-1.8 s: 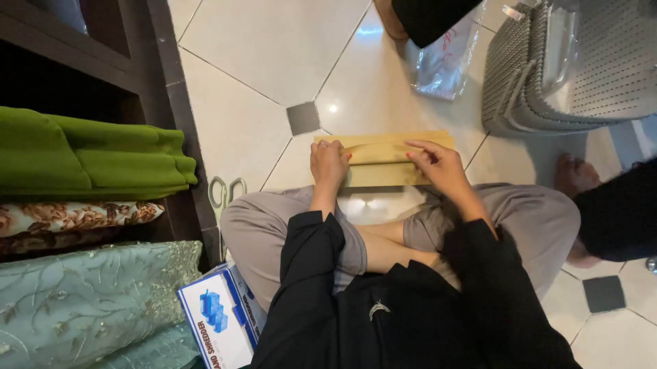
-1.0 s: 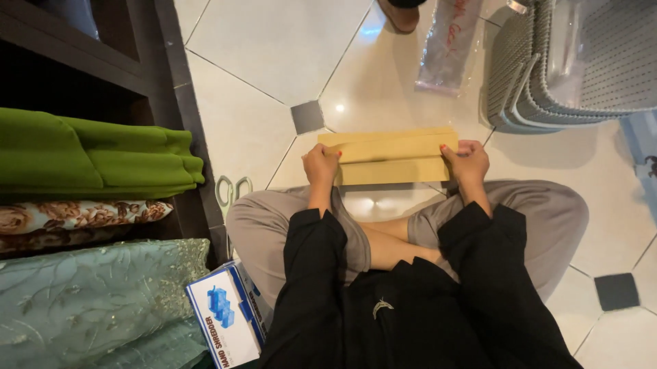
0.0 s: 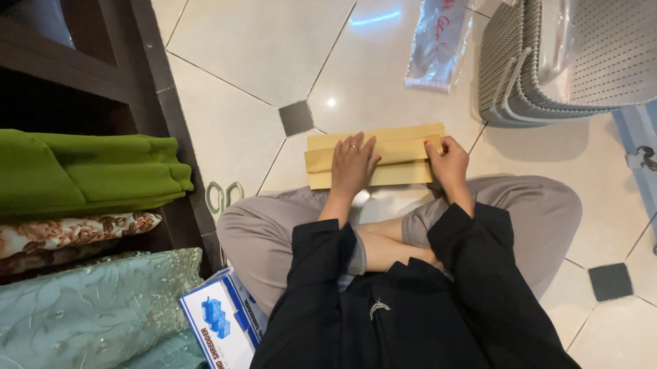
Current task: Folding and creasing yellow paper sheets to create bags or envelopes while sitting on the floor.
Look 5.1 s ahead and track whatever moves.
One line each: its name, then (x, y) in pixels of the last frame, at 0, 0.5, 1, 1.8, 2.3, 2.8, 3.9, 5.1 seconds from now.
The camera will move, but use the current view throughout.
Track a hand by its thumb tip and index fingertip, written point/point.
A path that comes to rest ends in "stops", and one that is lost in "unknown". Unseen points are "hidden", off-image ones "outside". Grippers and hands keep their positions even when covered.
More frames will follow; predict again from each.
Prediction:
yellow paper sheet: (378, 150) (379, 151) (380, 156) (378, 174) (382, 172) (382, 162) (379, 157) (384, 157)
left hand: (379, 156)/(372, 139) (383, 154)/(378, 138) (378, 156)/(372, 155) (381, 169)/(383, 168) (370, 165)/(369, 164) (367, 155)/(365, 156) (374, 155)/(363, 139) (366, 173)/(342, 159)
right hand: (428, 145)/(437, 146) (429, 138)/(431, 134) (426, 140)/(431, 136) (387, 169)/(389, 168) (393, 162)/(392, 163) (391, 152)/(394, 150) (370, 189)/(370, 161) (385, 192)/(422, 146)

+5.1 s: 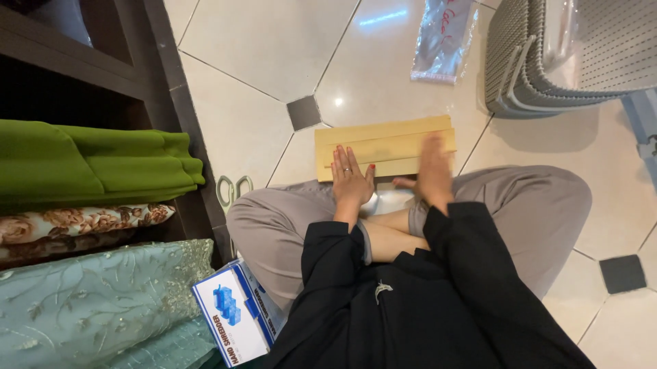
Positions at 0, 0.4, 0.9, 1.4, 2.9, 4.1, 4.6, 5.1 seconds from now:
yellow paper sheet: (390, 149) (389, 151) (391, 150) (390, 151) (387, 157) (445, 151) (456, 150) (333, 91)
left hand: (373, 165)/(349, 151) (383, 169)/(358, 156) (397, 177)/(369, 164) (393, 184)/(385, 163) (388, 163)/(388, 160) (395, 179)/(392, 177) (344, 143)/(341, 143) (323, 134)/(307, 116)
right hand: (391, 183)/(428, 137) (372, 190)/(372, 162) (418, 194)/(445, 148) (399, 180)/(396, 156) (390, 167)/(389, 163) (446, 137)/(438, 136) (462, 130)/(461, 129) (407, 152)/(412, 145)

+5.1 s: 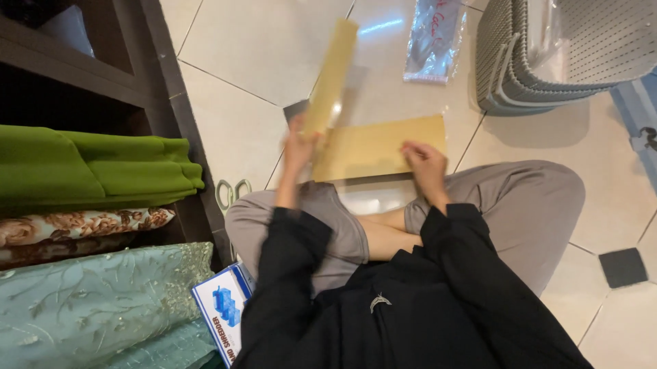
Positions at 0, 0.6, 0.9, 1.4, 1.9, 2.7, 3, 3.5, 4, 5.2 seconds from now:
yellow paper sheet: (326, 92) (276, 127) stops
yellow paper sheet: (380, 149) (380, 149) (379, 150) (380, 153) (381, 157) (384, 147) (383, 144) (385, 145) (384, 142) (394, 122)
left hand: (318, 134)/(302, 117) (314, 140)/(308, 133) (382, 180)/(376, 170) (366, 172)/(364, 174) (353, 165)/(350, 164) (338, 156)/(327, 158) (338, 152)/(327, 154) (374, 156)/(365, 137) (384, 160)/(378, 142) (373, 153)/(374, 134)
right hand: (402, 150)/(406, 142) (380, 174)/(375, 161) (383, 169)/(386, 168) (386, 172)/(388, 170) (395, 162)/(401, 159) (431, 143)/(440, 137) (430, 142)/(441, 138) (430, 143)/(438, 136) (431, 147)/(444, 125) (412, 142)/(436, 126)

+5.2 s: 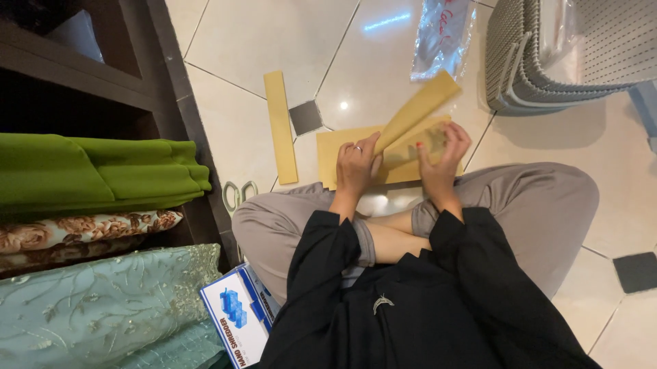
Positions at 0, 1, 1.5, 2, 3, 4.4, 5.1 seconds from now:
yellow paper sheet: (395, 128) (397, 144) (397, 144) (397, 146) (398, 145) (404, 126) (416, 112)
left hand: (378, 154)/(379, 134) (391, 157)/(381, 136) (387, 155)/(384, 136) (388, 156)/(381, 147) (383, 155)/(379, 153) stops
right hand: (418, 143)/(442, 126) (400, 156)/(403, 152) (401, 159)/(402, 156) (399, 160)/(403, 155) (403, 156)/(407, 151) (393, 172)/(394, 168) (391, 170)/(393, 171)

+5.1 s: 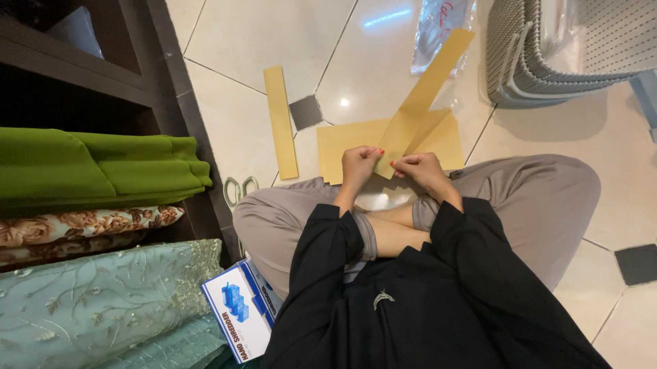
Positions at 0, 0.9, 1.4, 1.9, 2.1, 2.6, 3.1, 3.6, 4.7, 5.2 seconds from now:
yellow paper sheet: (417, 106) (413, 102) (425, 100) (415, 104) (386, 121) (382, 124) (399, 134) (396, 139) (391, 150) (391, 152)
left hand: (383, 151)/(380, 149) (389, 156)/(387, 155) (395, 159)/(395, 165) (394, 156)/(389, 165) (383, 144)/(380, 160) (374, 143)/(376, 151) (391, 151)/(387, 157) (384, 151)/(382, 150) stops
right hand: (392, 164)/(393, 165) (409, 147)/(406, 146) (417, 141)/(419, 138) (409, 147)/(412, 143) (395, 159)/(395, 154) (393, 160)/(395, 156) (406, 147)/(407, 145) (402, 150)/(404, 147) (397, 154)/(397, 151) (399, 152)/(399, 150)

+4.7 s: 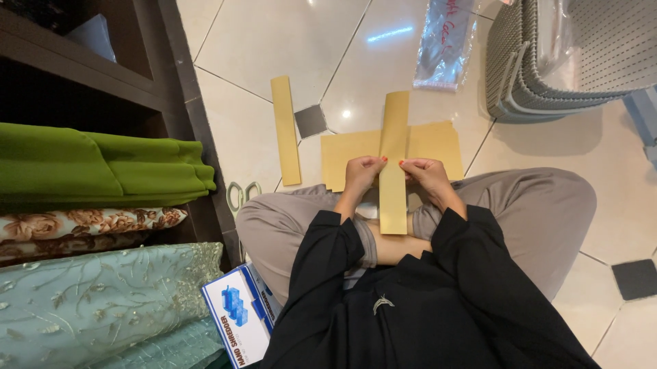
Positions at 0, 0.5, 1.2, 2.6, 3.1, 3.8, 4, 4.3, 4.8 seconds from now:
yellow paper sheet: (393, 161) (393, 162) (397, 173) (400, 193) (401, 199) (402, 210) (404, 214) (405, 218) (407, 221)

